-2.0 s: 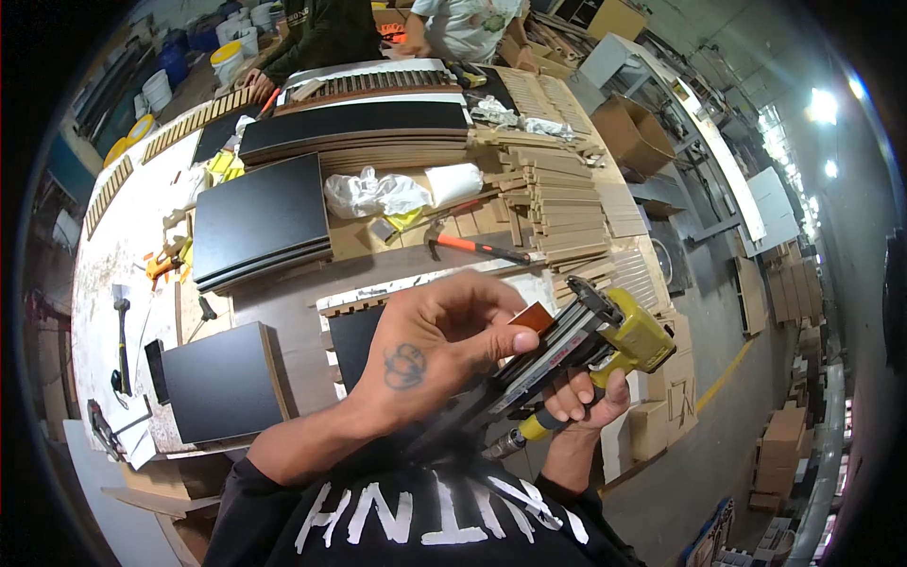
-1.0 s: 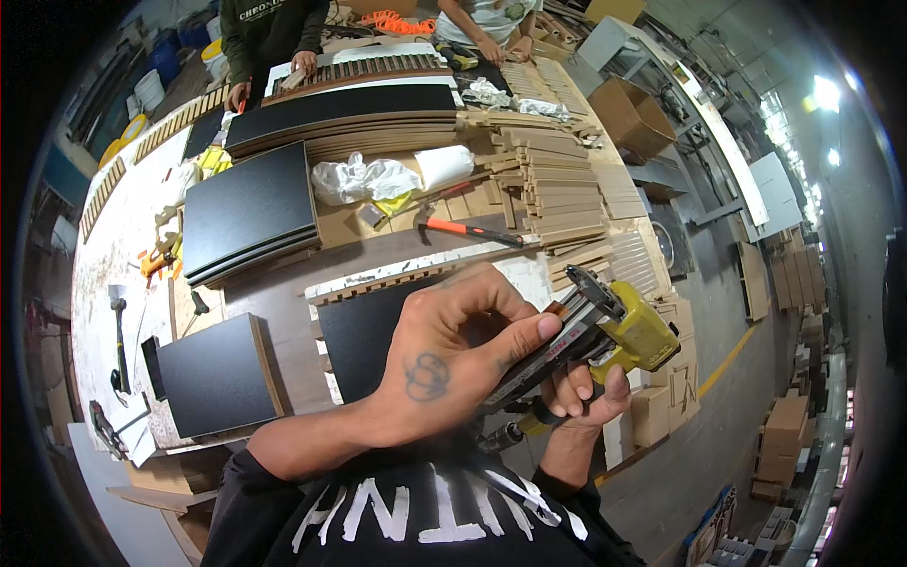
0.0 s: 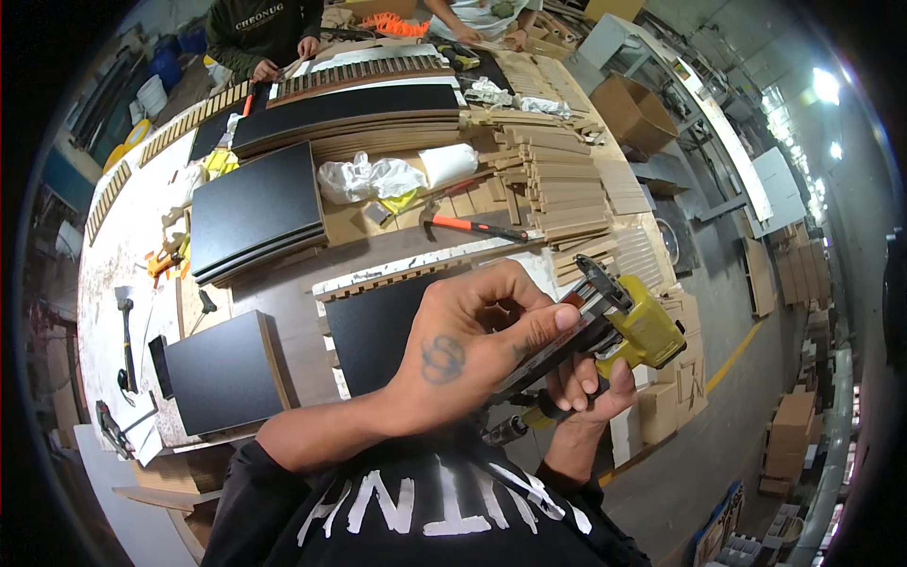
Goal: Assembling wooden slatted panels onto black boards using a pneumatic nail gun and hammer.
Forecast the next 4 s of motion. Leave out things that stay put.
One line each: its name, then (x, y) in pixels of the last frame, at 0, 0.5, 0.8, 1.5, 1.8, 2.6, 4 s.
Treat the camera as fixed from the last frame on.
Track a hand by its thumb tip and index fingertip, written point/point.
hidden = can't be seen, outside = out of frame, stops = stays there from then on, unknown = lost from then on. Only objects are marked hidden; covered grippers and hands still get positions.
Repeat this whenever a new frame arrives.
yellow pneumatic nail gun: (607, 337) (602, 338) (600, 338) (592, 338) (574, 327) (586, 267) (498, 284)
copper-colored nail strip: (571, 302) (555, 299) (549, 299) (518, 320) hidden hidden hidden
left hand: (569, 316)/(550, 326) (547, 307)/(529, 320) (545, 312)/(526, 322) (507, 334)/(494, 334) (517, 307)/(518, 313) (352, 259)/(423, 264) (440, 292)/(419, 267)
right hand: (633, 364)/(578, 322) (628, 368)/(573, 326) (627, 368)/(575, 332) (621, 370)/(558, 326) (612, 355)/(554, 313) (626, 270)/(597, 299) (489, 294)/(492, 297)

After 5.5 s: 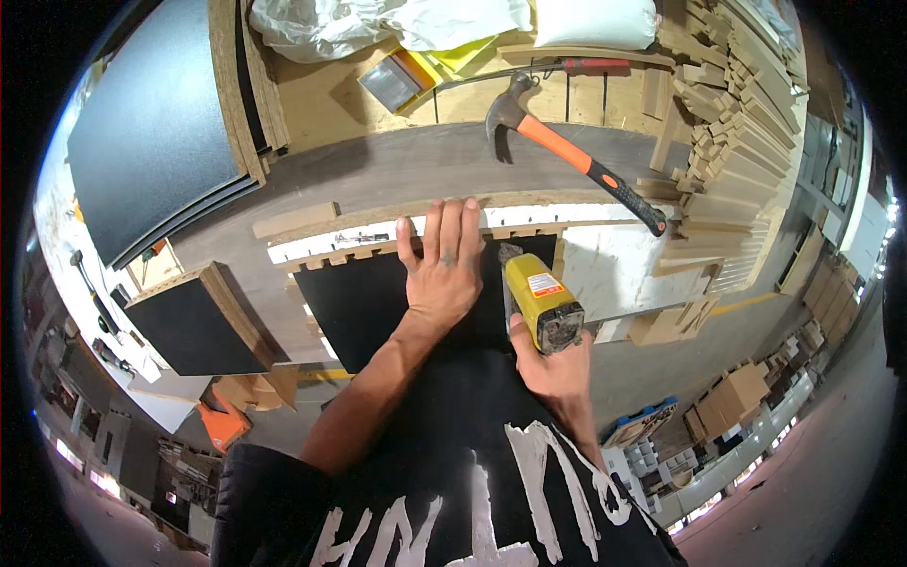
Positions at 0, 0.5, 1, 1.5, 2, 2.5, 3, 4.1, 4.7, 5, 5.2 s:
yellow pneumatic nail gun: (537, 299) (536, 304) (510, 303) (507, 300) (489, 302) (463, 303) (464, 302) (417, 301) (416, 298) (402, 292) (399, 292)
left hand: (469, 246)/(468, 204) (409, 259)/(376, 226) (330, 286)/(298, 271) (329, 284)/(301, 270) (331, 282)/(304, 271) (335, 281)/(306, 270) (336, 280)/(309, 269) (340, 279)/(312, 265) stops
right hand: (516, 322)/(523, 317) (511, 330)/(516, 325) (486, 329)/(493, 325) (481, 327)/(490, 325) (466, 328)/(475, 325) (443, 327)/(456, 331) (442, 331)/(455, 329) (399, 333)/(420, 329) (395, 325)/(420, 319) (388, 323)/(410, 312) (387, 322)/(407, 308)

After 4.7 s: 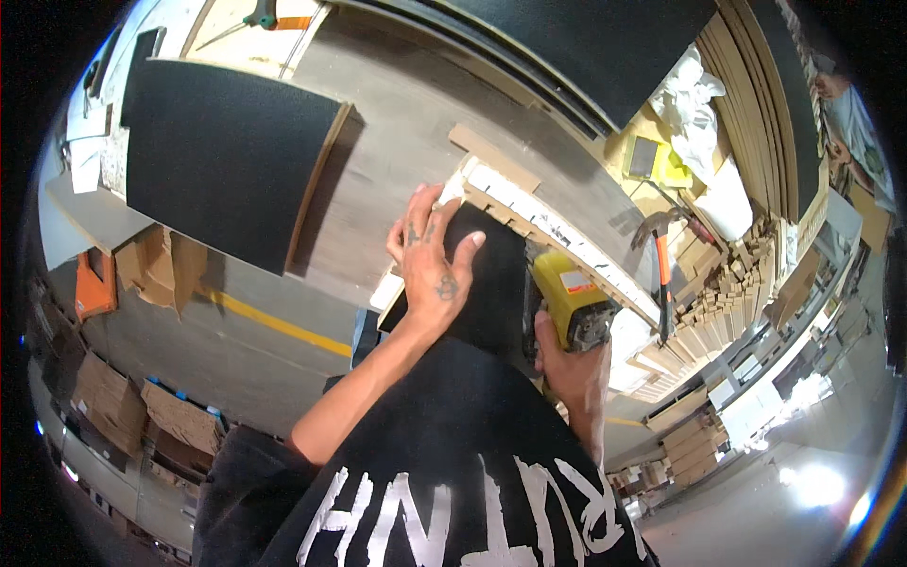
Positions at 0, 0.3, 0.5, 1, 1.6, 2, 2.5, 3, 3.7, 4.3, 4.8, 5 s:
yellow pneumatic nail gun: (567, 299) (556, 287) (556, 286) (545, 271) (530, 255) (604, 298) (495, 371) (425, 354) (425, 352) (458, 354) (519, 396) (486, 379)
left hand: (480, 236)/(455, 202) (481, 232)/(457, 198) (482, 234)/(459, 199) (475, 232)/(463, 199) (473, 234)/(468, 197) (404, 299)/(370, 278) (419, 312)/(389, 289) (424, 311)/(395, 292) (425, 311)/(395, 294) (443, 314)/(426, 307) (434, 319)/(419, 298) (444, 312)/(428, 294)
right hand: (540, 310)/(543, 314) (530, 306)/(536, 304) (531, 304)/(538, 300) (518, 294)/(527, 291) (502, 278)/(513, 269) (562, 354)/(576, 335) (490, 401)/(506, 394) (439, 373)/(449, 372) (439, 370)/(445, 365) (470, 375)/(477, 369) (515, 420)/(515, 393) (491, 402)/(494, 397)

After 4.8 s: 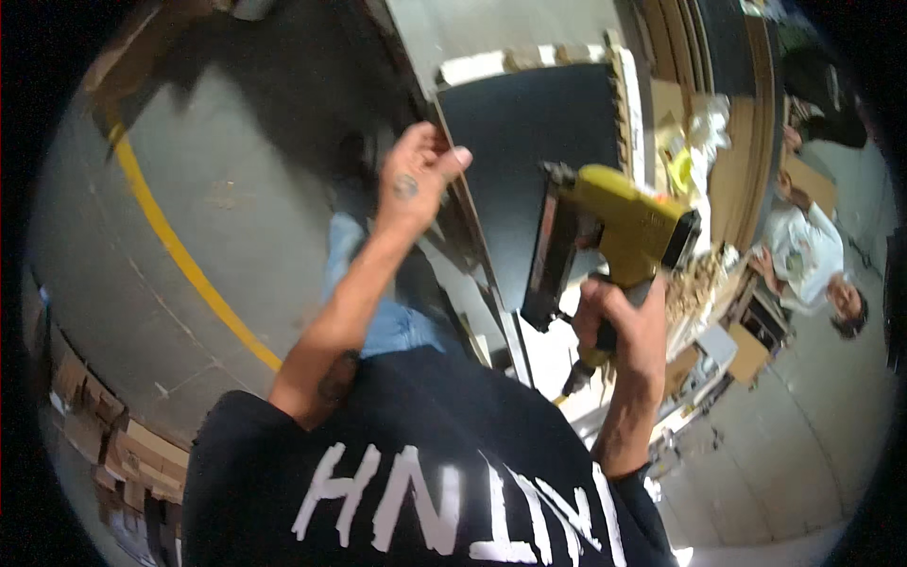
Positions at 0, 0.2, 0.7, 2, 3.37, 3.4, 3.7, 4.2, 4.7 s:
yellow pneumatic nail gun: (612, 241) (577, 205) (531, 167) (533, 192) (539, 214) (540, 215) (539, 217) (547, 240) (555, 260)
left hand: (469, 157)/(457, 134) (477, 161)/(463, 139) (482, 157)/(461, 137) (487, 179)/(467, 160) (493, 198)/(471, 178) (492, 199)/(472, 178) (493, 202)/(472, 180) (498, 222)/(484, 202) (501, 237)/(483, 218)
right hand: (588, 282)/(585, 252) (556, 252)/(556, 251) (521, 209)/(525, 216) (526, 236)/(530, 243) (531, 261)/(534, 265) (530, 263)/(534, 267) (530, 267)/(536, 268) (535, 284)/(540, 285) (543, 302)/(545, 302)

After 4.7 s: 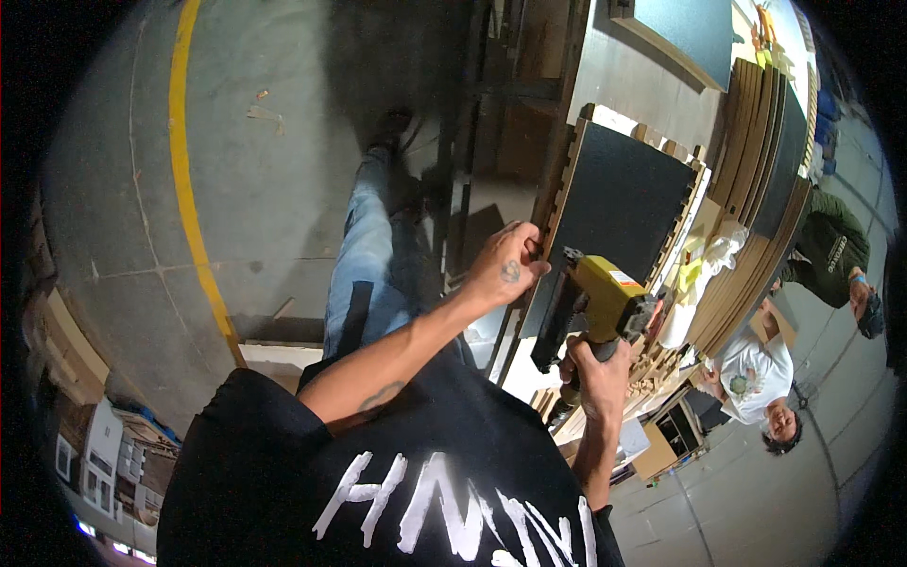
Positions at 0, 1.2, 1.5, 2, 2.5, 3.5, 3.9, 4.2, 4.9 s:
yellow pneumatic nail gun: (599, 305) (591, 305) (592, 304) (601, 293) (602, 287) (583, 325) (582, 318) (582, 319) (578, 332)
left hand: (547, 266)/(539, 243) (545, 265)/(539, 242) (545, 266)/(540, 242) (553, 251)/(545, 223) (554, 251)/(545, 224) (542, 276)/(534, 254) (545, 278)/(537, 254) (546, 280)/(536, 256) (541, 300)/(530, 277)
right hand: (576, 338)/(576, 338) (566, 338)/(566, 342) (566, 338)/(566, 340) (573, 325)/(571, 331) (577, 320)/(575, 325) (561, 355)/(559, 358) (560, 346)/(560, 350) (557, 349)/(557, 352) (555, 364)/(553, 366)

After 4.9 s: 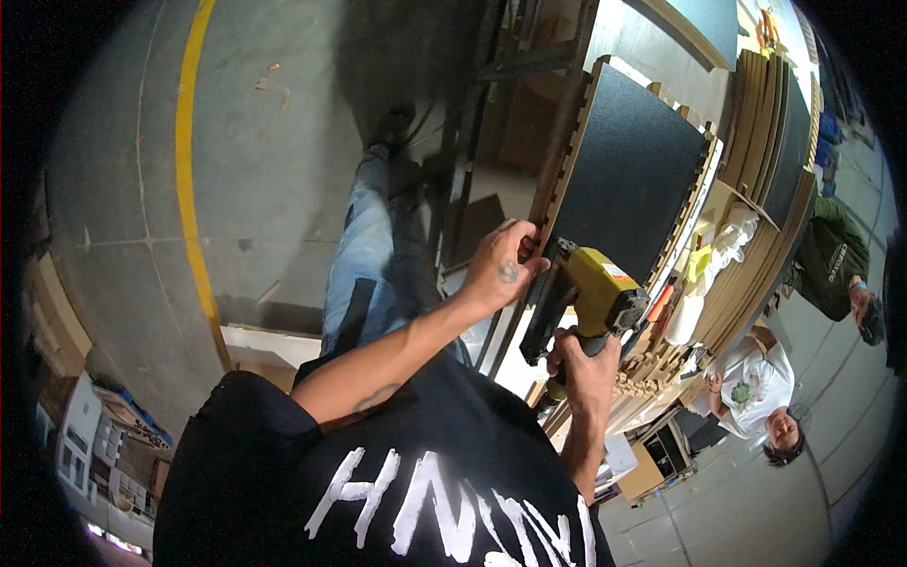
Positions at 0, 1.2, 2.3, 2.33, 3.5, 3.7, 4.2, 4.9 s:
yellow pneumatic nail gun: (591, 298) (579, 315) (569, 330) (568, 330) (546, 346) (532, 348) (569, 365) (562, 355)
black board with wooden slats: (624, 181) (624, 181) (624, 181) (624, 181) (624, 181) (624, 181) (624, 181) (594, 195)
left hand: (549, 264)/(537, 238) (535, 280)/(530, 259) (529, 302)/(522, 277) (529, 302)/(522, 276) (507, 302)/(519, 289) (494, 301)/(513, 285) (512, 88)/(502, 87) (583, 57)/(562, 46)
right hand: (565, 335)/(562, 337) (553, 353)/(557, 342) (540, 365)/(547, 359) (541, 364)/(548, 359) (519, 384)/(524, 381) (504, 382)/(524, 353) (555, 352)/(563, 367) (519, 299)/(489, 286)

